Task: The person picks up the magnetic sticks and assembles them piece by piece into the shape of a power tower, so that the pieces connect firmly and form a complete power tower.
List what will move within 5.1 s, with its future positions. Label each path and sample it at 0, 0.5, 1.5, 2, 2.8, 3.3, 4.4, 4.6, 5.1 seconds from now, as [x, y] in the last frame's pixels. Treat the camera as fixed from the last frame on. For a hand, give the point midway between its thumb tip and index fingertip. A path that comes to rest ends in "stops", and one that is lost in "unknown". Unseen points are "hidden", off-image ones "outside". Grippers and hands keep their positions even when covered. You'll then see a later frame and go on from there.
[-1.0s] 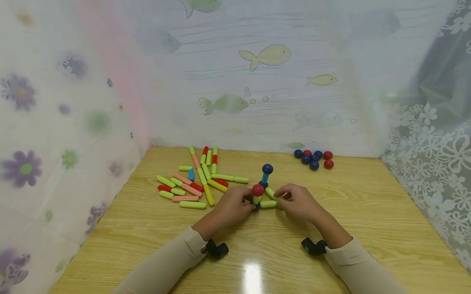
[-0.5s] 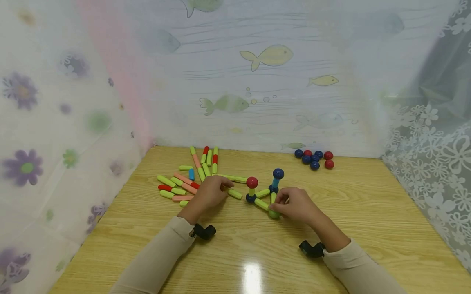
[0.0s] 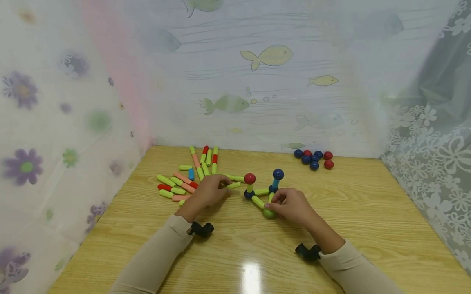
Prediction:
short lime-green stick: [234, 185] [244, 190] [266, 199] [265, 199] [265, 198] [265, 201] [255, 196] stops
dark blue magnetic ball: [314, 166] [314, 166] [314, 166] [313, 165] [273, 185] [266, 191] [257, 185] stops
left hand: [230, 187] [243, 194] [263, 206] [263, 204] [263, 205] [263, 206] [213, 184] [209, 186] [214, 192]
right hand: [266, 206] [263, 202] [299, 176] [310, 164] [273, 185] [273, 187] [278, 195] stops

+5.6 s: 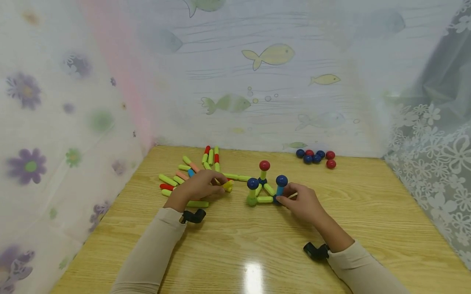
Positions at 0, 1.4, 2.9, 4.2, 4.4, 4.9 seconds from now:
short lime-green stick: [252, 194] hidden [250, 190] [269, 176] stops
dark blue magnetic ball: [253, 184] [250, 180] [250, 180] [272, 166] stops
long yellow stick: [227, 186] [266, 195] [264, 193] hidden hidden hidden
left hand: [224, 187] [260, 198] [248, 200] [209, 177] [209, 178] [214, 175]

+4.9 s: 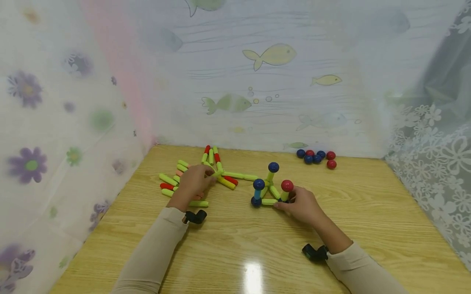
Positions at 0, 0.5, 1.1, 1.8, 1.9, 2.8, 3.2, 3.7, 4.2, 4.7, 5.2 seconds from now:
short lime-green stick: [271, 176] [269, 176] [269, 175] [270, 175] [270, 175] [269, 175] [284, 183] [284, 185] [280, 195] stops
dark blue magnetic ball: [274, 167] [272, 167] [272, 166] [273, 166] [273, 166] [271, 167] [287, 175] [287, 175] [283, 186] stops
long lime-green stick: [216, 176] [246, 171] [265, 194] [261, 193] [262, 193] [262, 192] [258, 192] [260, 190] hidden hidden hidden
long yellow stick: [227, 183] [227, 183] [227, 183] [227, 183] [227, 183] [227, 183] [227, 183] [227, 183] [227, 184] [240, 166] [264, 193]
left hand: [215, 175] [243, 177] [257, 198] [248, 201] [249, 199] [251, 196] [259, 196] [241, 187] [224, 183] [240, 170] [261, 195]
right hand: [277, 201] [273, 199] [273, 199] [271, 192] [271, 192] [272, 195] [271, 200] [280, 192] [276, 200] stops

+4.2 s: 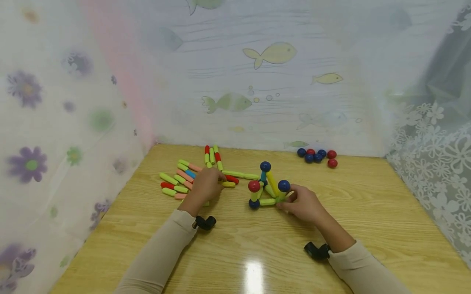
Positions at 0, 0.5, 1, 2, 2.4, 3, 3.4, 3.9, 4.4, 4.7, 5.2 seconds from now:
long yellow stick: [227, 185] [242, 166] [268, 195] [258, 191] [261, 191] stops
left hand: [224, 183] [241, 170] [262, 196] [244, 201] [248, 195] [251, 196] [249, 198] [243, 191] [170, 174] [172, 183] [177, 186]
right hand: [278, 201] [275, 202] [275, 202] [270, 191] [270, 190] [272, 194] [273, 199] stops

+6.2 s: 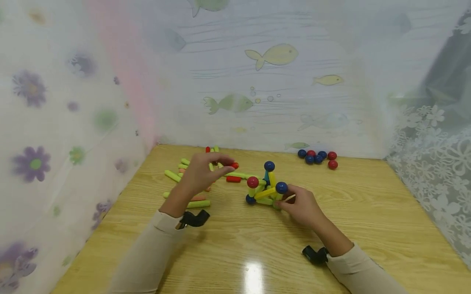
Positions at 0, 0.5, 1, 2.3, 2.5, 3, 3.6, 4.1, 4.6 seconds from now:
short lime-green stick: [279, 196] [279, 197] [280, 197] hidden hidden [259, 199] [256, 196] [254, 197] hidden
dark blue magnetic ball: [282, 188] [282, 188] [283, 188] [261, 186] [257, 184] [258, 188] [255, 185] stops
long yellow stick: [272, 179] hidden hidden [273, 189] [271, 191] [274, 195] [270, 194] stops
short red stick: [234, 166] [275, 182] [270, 186] [262, 174] [261, 174] [266, 177] [263, 175] hidden hidden
short lime-green stick: [183, 192] [183, 192] [183, 192] [183, 192] [183, 192] [183, 192] [199, 190] [275, 179] [281, 190]
left hand: [232, 167] [274, 183] [272, 186] [263, 179] [258, 180] [190, 190] [196, 188] [260, 178] [271, 188]
right hand: [275, 201] [275, 201] [275, 201] [282, 191] [281, 196] [286, 202] [283, 204] stops

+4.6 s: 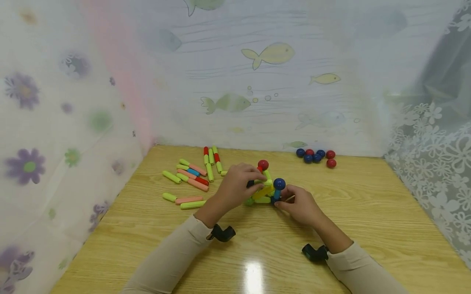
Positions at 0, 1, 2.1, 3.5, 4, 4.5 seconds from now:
magnetic stick-and-ball tower: [265, 187] [262, 188] [256, 189] stops
dark blue magnetic ball: [249, 184] hidden [247, 168] [254, 168] stops
short lime-green stick: [265, 183] [258, 185] [246, 178] [248, 177] hidden hidden
short lime-green stick: [169, 197] [169, 197] [169, 197] [181, 185] [249, 177] [257, 187]
left hand: [263, 184] [263, 185] [250, 177] [181, 184] [246, 178] [257, 187]

